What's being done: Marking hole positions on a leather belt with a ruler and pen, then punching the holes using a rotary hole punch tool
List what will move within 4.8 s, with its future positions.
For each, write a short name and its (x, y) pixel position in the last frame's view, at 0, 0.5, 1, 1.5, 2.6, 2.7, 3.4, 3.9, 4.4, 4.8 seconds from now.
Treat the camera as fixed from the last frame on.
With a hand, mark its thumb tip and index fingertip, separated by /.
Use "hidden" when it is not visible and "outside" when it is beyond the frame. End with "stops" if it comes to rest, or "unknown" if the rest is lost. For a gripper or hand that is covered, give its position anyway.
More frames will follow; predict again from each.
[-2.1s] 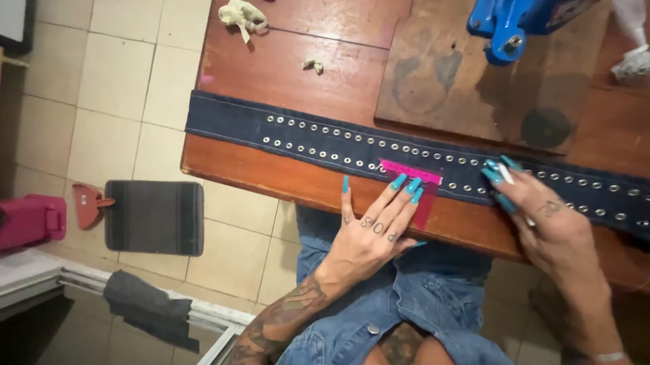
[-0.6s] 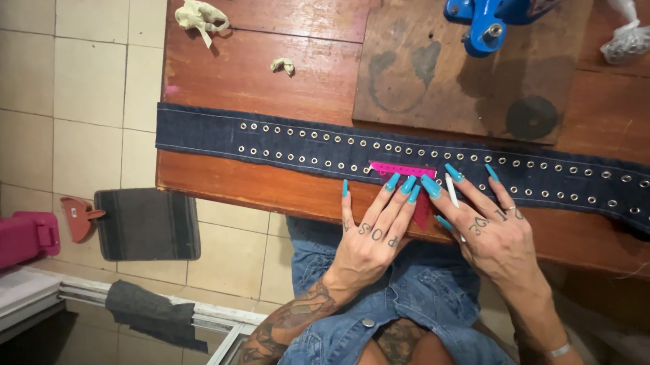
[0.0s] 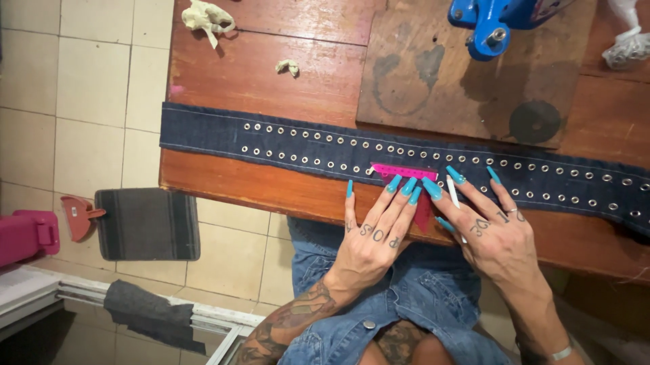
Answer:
pink set-square ruler: (409, 176) (408, 176) (408, 176) (408, 177) (397, 176) (396, 176) (397, 177) (394, 178) (402, 180) (389, 183)
white marking pen: (455, 201) (454, 203) (454, 204) (461, 204) (427, 160) (427, 159) (430, 158) (427, 165) (491, 166) (523, 197)
left hand: (419, 231)/(415, 203) (415, 231)/(413, 203) (420, 232)/(414, 202) (414, 231)/(413, 204) (400, 224)/(409, 203) (401, 224)/(408, 203) (399, 227)/(408, 206) (404, 238)/(409, 203) (402, 228)/(408, 205) (402, 239)/(394, 209)
right hand: (447, 218)/(435, 196) (440, 221)/(432, 196) (440, 221)/(432, 198) (456, 220)/(443, 196) (426, 153)/(428, 156) (426, 153)/(429, 157) (429, 152)/(431, 155) (424, 162)/(428, 159) (488, 190)/(479, 177) (512, 223)/(504, 199)

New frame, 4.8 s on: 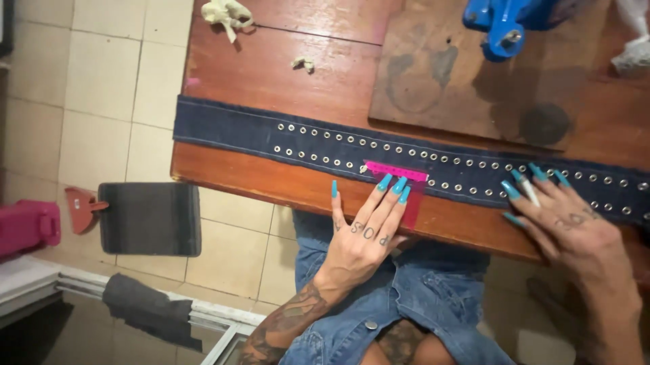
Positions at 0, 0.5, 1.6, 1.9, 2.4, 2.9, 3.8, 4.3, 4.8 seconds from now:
pink set-square ruler: (401, 177) (424, 175) (426, 171) (425, 171) (426, 170) (426, 170) (415, 168) stops
white marking pen: (532, 196) (483, 193) (469, 197) (468, 196) (468, 197) (467, 198) (462, 146) (445, 150) (441, 154)
left hand: (411, 232)/(405, 202) (428, 229)/(431, 202) (424, 222)/(433, 199) (423, 220)/(433, 199) (425, 220)/(432, 198) (423, 221)/(431, 198) (417, 217)/(427, 197) stops
right hand: (520, 222)/(513, 197) (459, 216)/(465, 192) (452, 218)/(452, 190) (451, 218)/(452, 189) (448, 218)/(451, 188) (446, 218)/(450, 188) (457, 141)/(451, 140) (438, 144)/(438, 148) (433, 151)/(432, 150)

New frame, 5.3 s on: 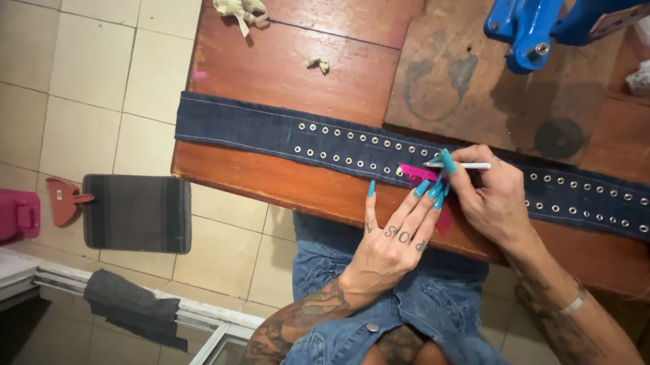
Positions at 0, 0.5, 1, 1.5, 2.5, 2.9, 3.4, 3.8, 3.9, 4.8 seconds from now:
dark denim belt with eyelets: (418, 161) (418, 161) (418, 161) (418, 161) (418, 161) (418, 161) (418, 161) (428, 173) (429, 172) (421, 168)
pink set-square ruler: (426, 178) (426, 178) (436, 184) (436, 189) (428, 184) (429, 183) (436, 185) (422, 188) stops
white marking pen: (457, 165) (457, 169) (500, 163) (487, 181) (462, 175) (459, 177) (521, 187) (518, 202) (519, 201) (470, 206)
left hand: (430, 224)/(438, 207) (428, 227)/(438, 207) (432, 237)/(444, 208) (435, 240)/(447, 212) (428, 235)/(443, 210) (430, 235)/(443, 209) (432, 232)/(439, 212) (427, 245)/(426, 217) (431, 245)/(428, 218) (420, 233)/(432, 214)
right hand: (449, 161)/(448, 161) (448, 167)/(448, 167) (488, 160)/(490, 158) (474, 178)/(476, 172) (455, 171)/(453, 171) (453, 171)/(454, 170) (509, 198)/(506, 182) (500, 233)/(500, 204) (494, 226)/(502, 207) (443, 226)/(456, 203)

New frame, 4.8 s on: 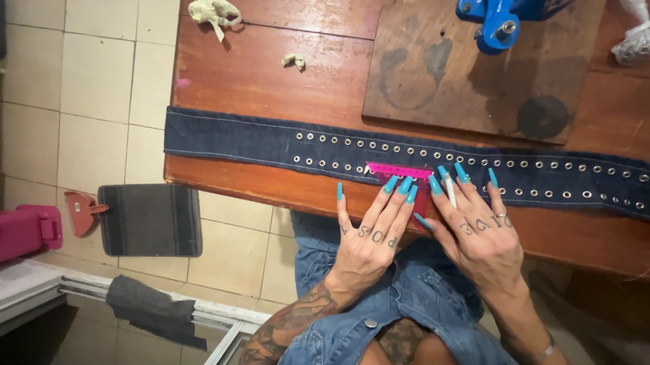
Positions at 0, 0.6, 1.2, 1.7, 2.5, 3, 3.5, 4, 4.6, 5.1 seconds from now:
pink set-square ruler: (404, 175) (406, 176) (406, 172) (406, 173) (405, 173) (392, 169) (391, 168) (387, 171) (396, 173) (373, 175)
white marking pen: (451, 193) (445, 197) (444, 196) (444, 195) (482, 198) (430, 156) (422, 160) (418, 164) (452, 160) (466, 187)
left hand: (403, 223)/(413, 203) (398, 224)/(412, 204) (395, 222)/(410, 199) (395, 221)/(411, 198) (392, 220)/(408, 200) (394, 220)/(406, 197) (393, 218)/(404, 194) (390, 220)/(404, 196) (391, 221)/(405, 198) (374, 226)/(378, 202)
right hand: (426, 215)/(436, 190) (426, 216)/(432, 193) (426, 213)/(430, 189) (425, 212)/(429, 189) (457, 211)/(465, 188) (426, 150)/(425, 152) (415, 156)/(414, 158) (410, 161)/(409, 160) (443, 153)/(439, 154) (465, 213)/(455, 194)

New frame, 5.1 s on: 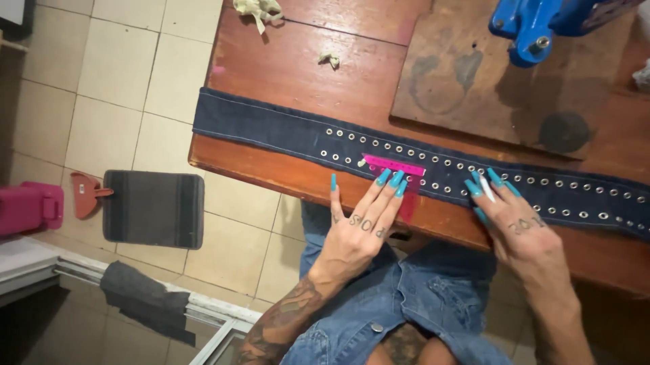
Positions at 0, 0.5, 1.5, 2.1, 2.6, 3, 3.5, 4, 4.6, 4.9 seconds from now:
white marking pen: (487, 190) (449, 192) (441, 186) (439, 188) (437, 189) (436, 189) (437, 189) (438, 191) (438, 188) (439, 194)
right hand: (483, 216)/(476, 195) (434, 222)/(436, 196) (421, 216)/(429, 189) (419, 217)/(427, 188) (418, 219)/(426, 194) (417, 219)/(425, 193) (418, 220)/(427, 196) (419, 220)/(428, 195) (420, 219)/(426, 192) (418, 222)/(429, 200)

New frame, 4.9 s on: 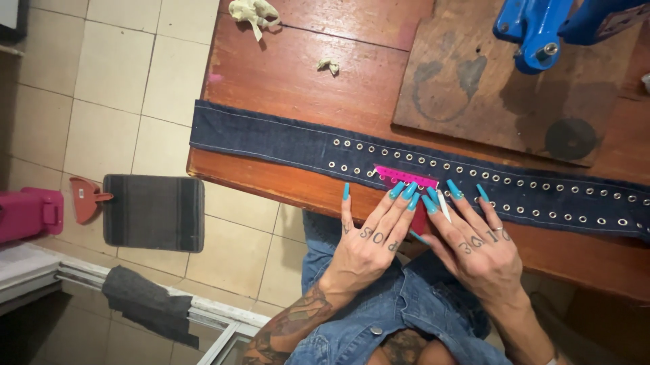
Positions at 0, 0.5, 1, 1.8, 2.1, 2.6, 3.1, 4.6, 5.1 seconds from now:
white marking pen: (444, 206) (449, 203) (444, 202) (447, 199) (446, 200) (459, 198) (456, 204) stops
right hand: (422, 234)/(433, 212) (421, 232)/(438, 205) (422, 231)/(433, 208) (422, 230)/(435, 201) (423, 231)/(433, 202) (421, 229)/(446, 194) (422, 231)/(443, 198) stops

